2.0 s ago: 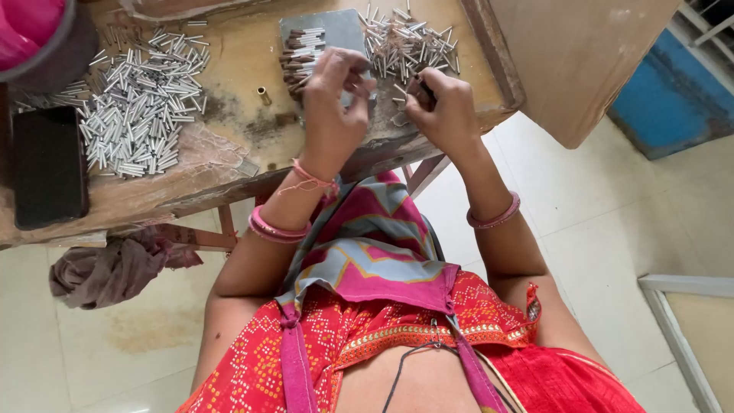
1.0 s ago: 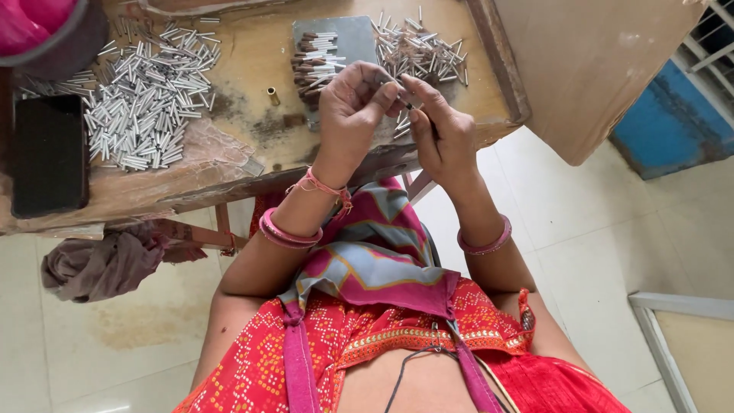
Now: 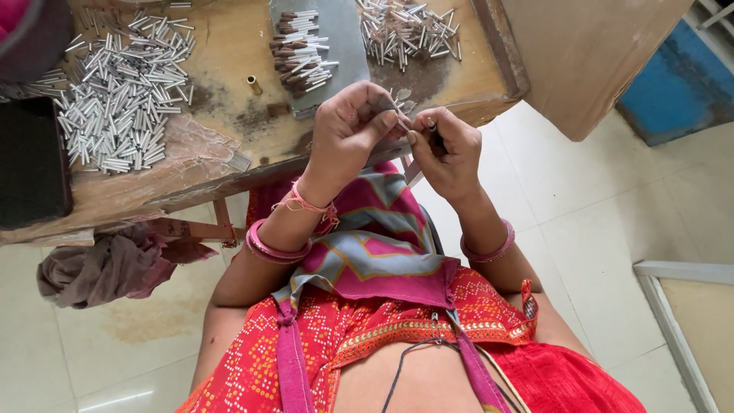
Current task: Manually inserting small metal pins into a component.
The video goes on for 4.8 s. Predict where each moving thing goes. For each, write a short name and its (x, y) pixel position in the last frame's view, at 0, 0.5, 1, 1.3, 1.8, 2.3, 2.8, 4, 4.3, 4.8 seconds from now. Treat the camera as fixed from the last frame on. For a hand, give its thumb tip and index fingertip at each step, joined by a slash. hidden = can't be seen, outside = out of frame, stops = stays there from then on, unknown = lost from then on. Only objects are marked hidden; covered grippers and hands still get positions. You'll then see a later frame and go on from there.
thin black hand tool: (436, 139) (414, 106) (419, 73) (433, 75) (446, 89) (442, 81) (424, 122) (433, 152) (441, 156) (443, 164)
small metal tube with bristles: (405, 125) (334, 70) hidden hidden hidden hidden hidden hidden hidden hidden
small metal tube with bristles: hidden hidden (394, 64) (401, 58) (413, 93) (417, 103) (405, 101) (407, 131) (418, 140) (416, 146)
left hand: (393, 114)/(392, 108) (329, 73)/(330, 65) (354, 50)/(356, 42) (399, 53)/(397, 56) (409, 96)/(406, 84) (405, 95)/(405, 92) (399, 99)/(394, 92) (398, 121)/(398, 116) (414, 135)/(414, 133) (418, 142)/(412, 138)
right hand: (413, 130)/(419, 129) (405, 102)/(399, 91) (402, 67)/(407, 57) (406, 67)/(414, 61) (423, 87)/(426, 96) (438, 75)/(425, 64) (408, 109)/(411, 65) (411, 141)/(413, 139) (416, 141)/(421, 141) (418, 147)/(420, 144)

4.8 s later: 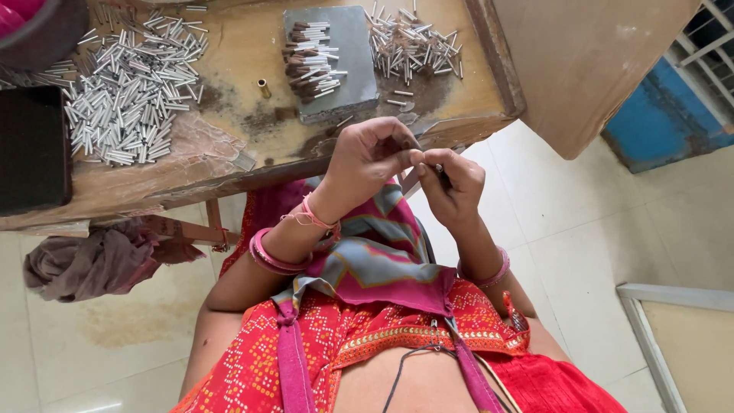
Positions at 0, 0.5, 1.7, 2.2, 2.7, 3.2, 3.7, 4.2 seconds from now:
thin black hand tool: (443, 178) (437, 139) (445, 108) (469, 90) (413, 130) (434, 148) (446, 152) (420, 101)
small metal tube with bristles: (417, 159) (392, 134) hidden hidden hidden hidden hidden hidden
small metal tube with bristles: hidden hidden (425, 104) (441, 133) (399, 113) (408, 131) (416, 134) (333, 63)
left hand: (420, 156)/(415, 152) (383, 136)/(383, 126) (417, 124)/(415, 112) (429, 133)/(429, 133) (391, 95)/(387, 95) (399, 113)/(396, 109) (407, 124)/(407, 120) (329, 63)/(328, 57)
right hand: (419, 161)/(421, 158) (418, 126)/(418, 127) (425, 98)/(420, 99) (474, 94)/(457, 67) (409, 122)/(404, 97) (414, 136)/(411, 124) (420, 141)/(428, 144) (404, 95)/(407, 86)

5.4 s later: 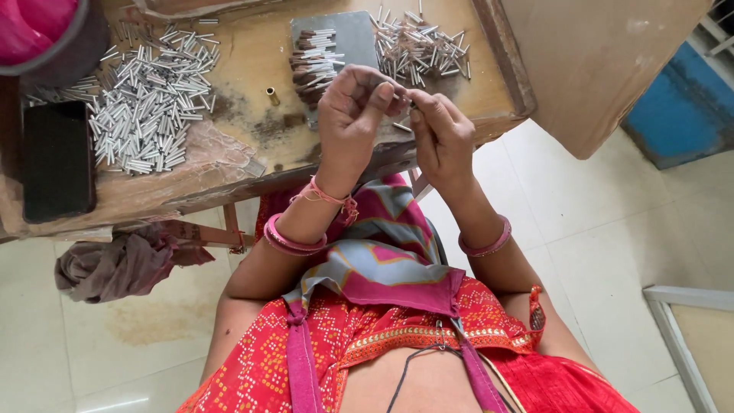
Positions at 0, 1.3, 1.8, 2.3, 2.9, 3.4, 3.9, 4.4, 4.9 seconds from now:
thin black hand tool: (423, 118) (452, 150) (422, 136) (443, 130) (422, 142) (423, 152) (446, 157) (448, 112) (432, 93)
small metal tube with bristles: (401, 98) (421, 133) (330, 72) hidden hidden hidden hidden hidden hidden
small metal tube with bristles: (403, 127) hidden (401, 127) (416, 118) (403, 121) (405, 133) (416, 140) (394, 120) (339, 59)
left hand: (387, 85)/(387, 84) (411, 123)/(409, 119) (323, 71)/(321, 61) (403, 145)/(414, 127) (388, 105)/(388, 107) (398, 120)/(394, 118) (404, 133)/(405, 123) (395, 129)/(391, 120) (332, 62)/(333, 54)
right hand: (416, 107)/(408, 92) (427, 139)/(434, 139) (408, 130)/(416, 127) (425, 120)/(417, 129) (414, 129)/(407, 110) (410, 138)/(404, 108) (423, 146)/(428, 149) (430, 100)/(431, 101) (420, 87)/(423, 78)

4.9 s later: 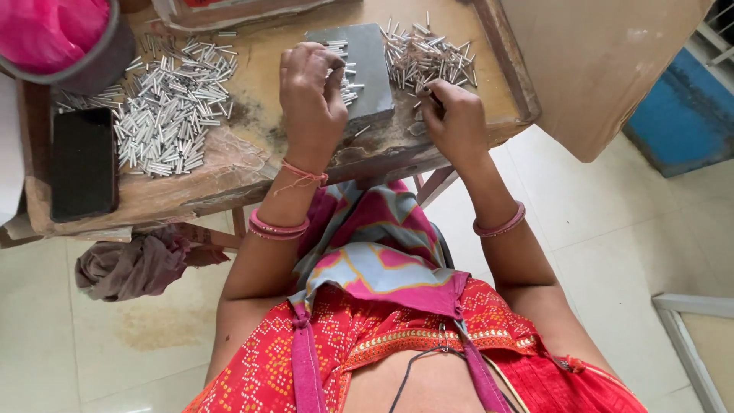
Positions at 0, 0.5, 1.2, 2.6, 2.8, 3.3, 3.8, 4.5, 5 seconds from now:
thin black hand tool: (436, 103) (446, 103) (457, 86) (446, 170) (441, 169) (447, 108) (435, 104) (449, 61) (423, 126)
small metal tube with bristles: (419, 104) (415, 101) (435, 142) (414, 158) (411, 156) (387, 114) hidden hidden hidden
small metal tube with bristles: hidden hidden hidden hidden hidden hidden (418, 102) (432, 114) (399, 106)
left hand: (340, 74)/(341, 66) (397, 94)/(391, 72) (425, 141)/(423, 140) (406, 155)/(408, 143) (402, 145)/(402, 141) (380, 113)/(381, 106) (367, 89)/(369, 80) (422, 103)/(423, 108) (386, 90)/(384, 94)
right hand: (424, 98)/(427, 89) (429, 96)/(430, 99) (460, 89)/(445, 78) (419, 163)/(426, 162) (415, 161)/(422, 161) (438, 100)/(441, 98) (430, 102)/(432, 95) (451, 68)/(437, 57) (425, 120)/(403, 94)

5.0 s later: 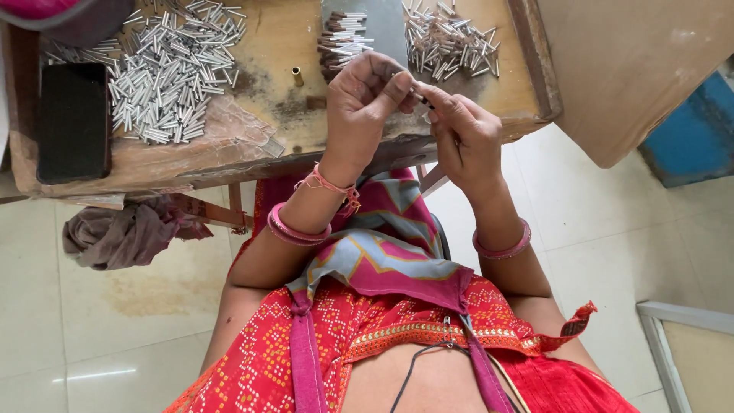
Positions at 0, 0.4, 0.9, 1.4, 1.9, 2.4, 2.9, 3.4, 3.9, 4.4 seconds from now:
thin black hand tool: (439, 117) (443, 140) (469, 153) (462, 153) (466, 80) (461, 80) (492, 61) (450, 100) (450, 125) (468, 143)
small metal tube with bristles: (416, 94) (422, 117) (439, 141) (439, 142) (393, 75) hidden hidden hidden hidden hidden
small metal tube with bristles: hidden hidden hidden hidden hidden (441, 84) (449, 61) (430, 72) (431, 102) (441, 123)
left hand: (404, 75)/(402, 79) (415, 104)/(412, 102) (432, 131)/(432, 127) (436, 138)/(434, 129) (387, 78)/(388, 73) (382, 46)/(385, 36) (444, 57)/(441, 58) (415, 53)/(414, 52) (423, 92)/(422, 85) (432, 118)/(431, 110)
right hand: (442, 111)/(423, 81) (433, 125)/(426, 96) (444, 145)/(450, 148) (445, 142)/(448, 145) (452, 64)/(460, 62) (451, 73)/(455, 66) (478, 51)/(477, 48) (445, 87)/(440, 63) (438, 112)/(436, 81) (446, 129)/(453, 131)

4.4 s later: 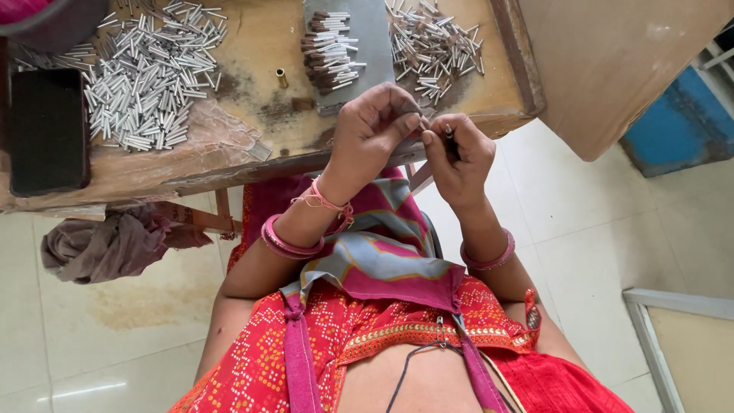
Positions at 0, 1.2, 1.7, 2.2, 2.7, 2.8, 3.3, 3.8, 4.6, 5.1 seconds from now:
thin black hand tool: (451, 142) (440, 94) (451, 90) (450, 90) (442, 118) (439, 128) (462, 150) (457, 156) (446, 161) (457, 68)
small metal tube with bristles: (423, 124) (334, 47) hidden hidden hidden hidden hidden hidden hidden hidden
small metal tube with bristles: hidden (427, 87) (426, 72) (429, 69) (427, 98) (421, 109) (432, 127) (434, 135) (424, 144) (352, 56)
left hand: (415, 119)/(413, 112) (329, 50)/(327, 42) (424, 66)/(421, 69) (418, 56)/(417, 57) (423, 87)/(417, 86) (416, 98)/(413, 94) (428, 127)/(431, 111) (429, 136)/(431, 123) (424, 130)/(417, 126) (347, 55)/(343, 43)
right hand: (429, 130)/(435, 132) (433, 88)/(440, 87) (431, 76)/(437, 74) (446, 73)/(437, 61) (431, 102)/(434, 61) (427, 111)/(425, 76) (436, 133)/(441, 133) (435, 136)/(441, 138) (431, 144)/(435, 142) (447, 63)/(459, 51)

